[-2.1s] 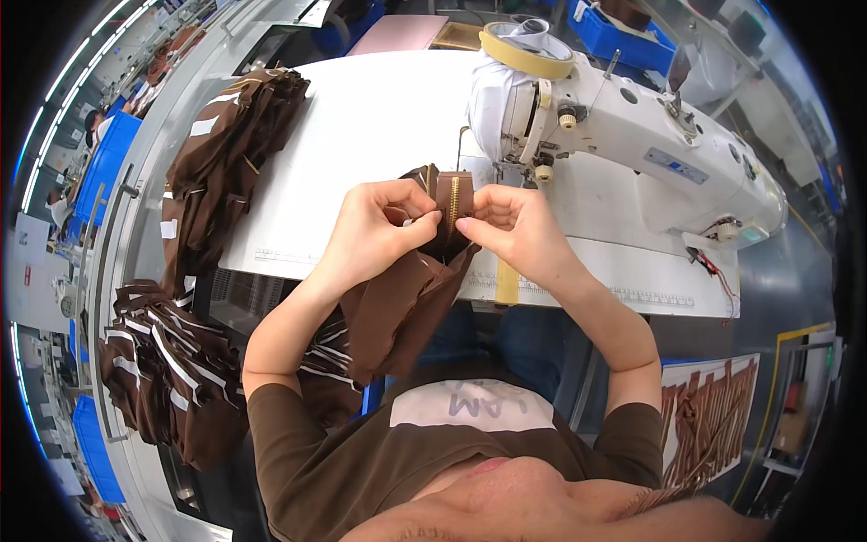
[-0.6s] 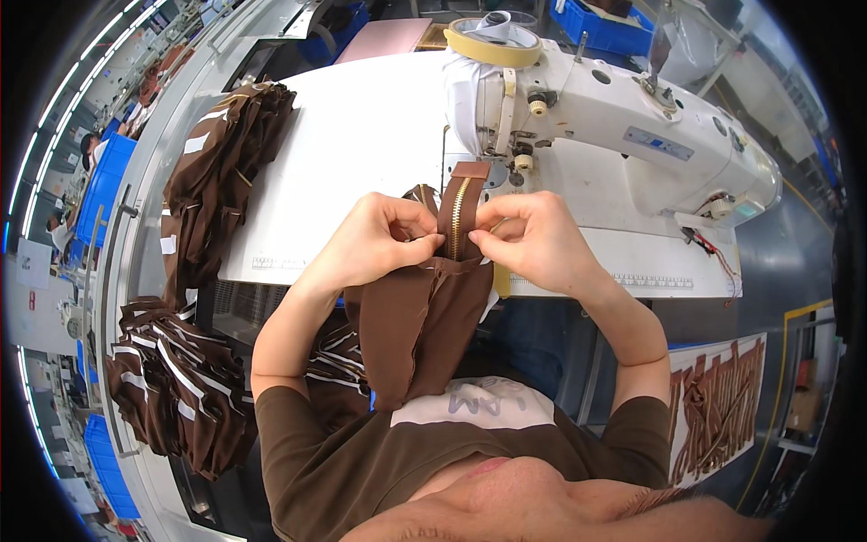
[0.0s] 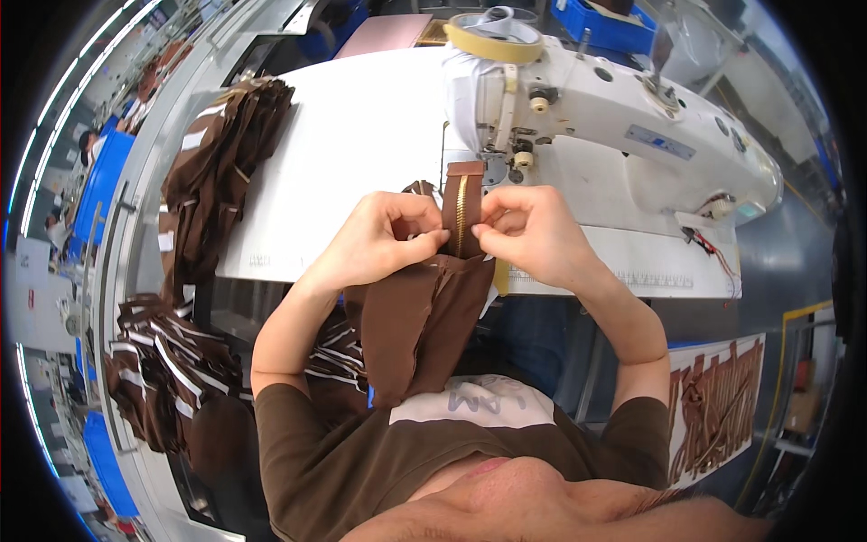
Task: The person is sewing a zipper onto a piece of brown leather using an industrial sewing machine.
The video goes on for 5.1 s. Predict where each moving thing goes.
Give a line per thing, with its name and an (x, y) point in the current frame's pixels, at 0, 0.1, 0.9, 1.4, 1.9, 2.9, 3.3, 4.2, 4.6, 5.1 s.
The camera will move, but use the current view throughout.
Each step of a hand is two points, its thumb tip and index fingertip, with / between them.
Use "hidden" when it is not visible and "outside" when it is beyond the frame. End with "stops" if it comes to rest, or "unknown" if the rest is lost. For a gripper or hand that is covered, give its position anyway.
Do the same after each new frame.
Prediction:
brown zippered pouch with white stripes: (420, 306) (407, 308) (313, 378) (311, 354) stops
brown zippered pouch with white stripes: hidden hidden hidden (210, 122) (288, 188) (421, 276) (392, 262) (368, 276) (288, 255) (337, 256)
left hand: (442, 249)/(436, 245) (435, 282)/(437, 249) (338, 347)/(335, 323) (208, 131)/(203, 122) (256, 132)/(245, 118) (350, 201)/(344, 198) (317, 164)/(323, 185) (359, 212)/(352, 189) (265, 130)/(258, 139) (350, 185)/(352, 180)
right hand: (478, 234)/(478, 232) (472, 234)/(470, 230) (453, 236)/(441, 235) (447, 224)/(436, 219) (336, 219)/(320, 185) (349, 180)/(346, 177) (327, 176)/(333, 170) (351, 177)/(361, 193) (283, 155)/(302, 119) (380, 182)/(370, 175)

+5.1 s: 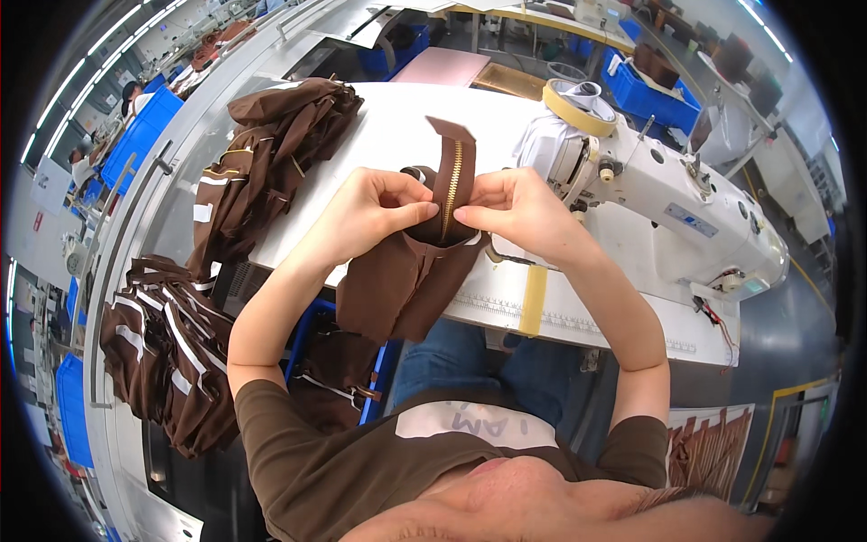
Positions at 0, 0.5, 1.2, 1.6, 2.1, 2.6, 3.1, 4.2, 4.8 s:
brown zippered pouch with white stripes: (409, 271) (425, 285) (310, 412) (320, 400) (336, 379) stops
brown zippered pouch with white stripes: (284, 103) (284, 103) (284, 103) (284, 103) (284, 103) (300, 50) (439, 258) (471, 307) (477, 297)
left hand: (430, 209)/(430, 205) (446, 228)/(443, 226) (293, 400)/(296, 387) (295, 408)/(302, 397) (317, 231)/(321, 214) (297, 75)/(293, 69) (426, 191)/(406, 193) (475, 209)/(454, 198) (455, 182)/(455, 177)
right hand: (460, 213)/(449, 205) (481, 225)/(472, 224) (465, 256)/(465, 255) (471, 259)/(469, 257) (470, 262)/(468, 260) (470, 248)/(467, 244) (481, 263)/(486, 223) (469, 246)/(466, 239) (471, 206)/(480, 195)

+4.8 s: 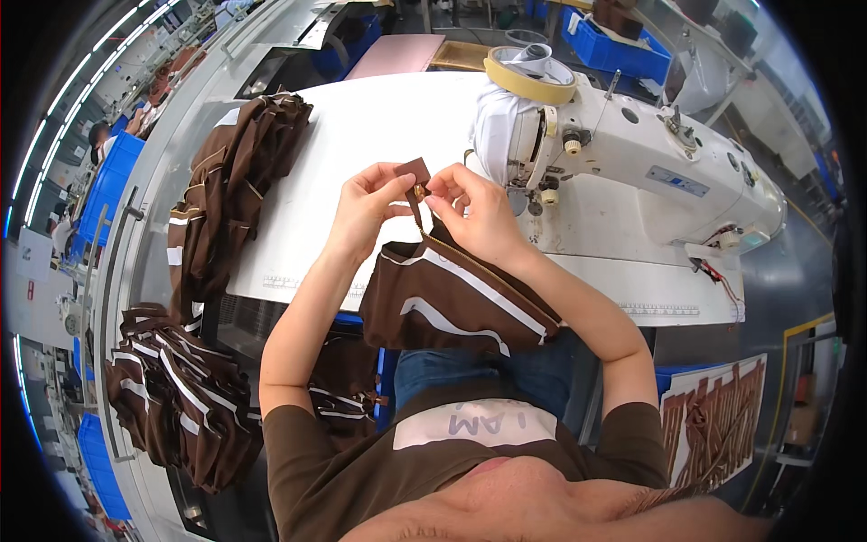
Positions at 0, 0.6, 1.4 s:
brown zippered pouch with white stripes: (451, 298) (441, 305) (414, 310)
left hand: (409, 178)/(410, 172) (415, 221)/(403, 215) (374, 207)/(367, 195)
right hand: (431, 201)/(438, 188) (418, 209)/(421, 196) (420, 197)/(414, 186)

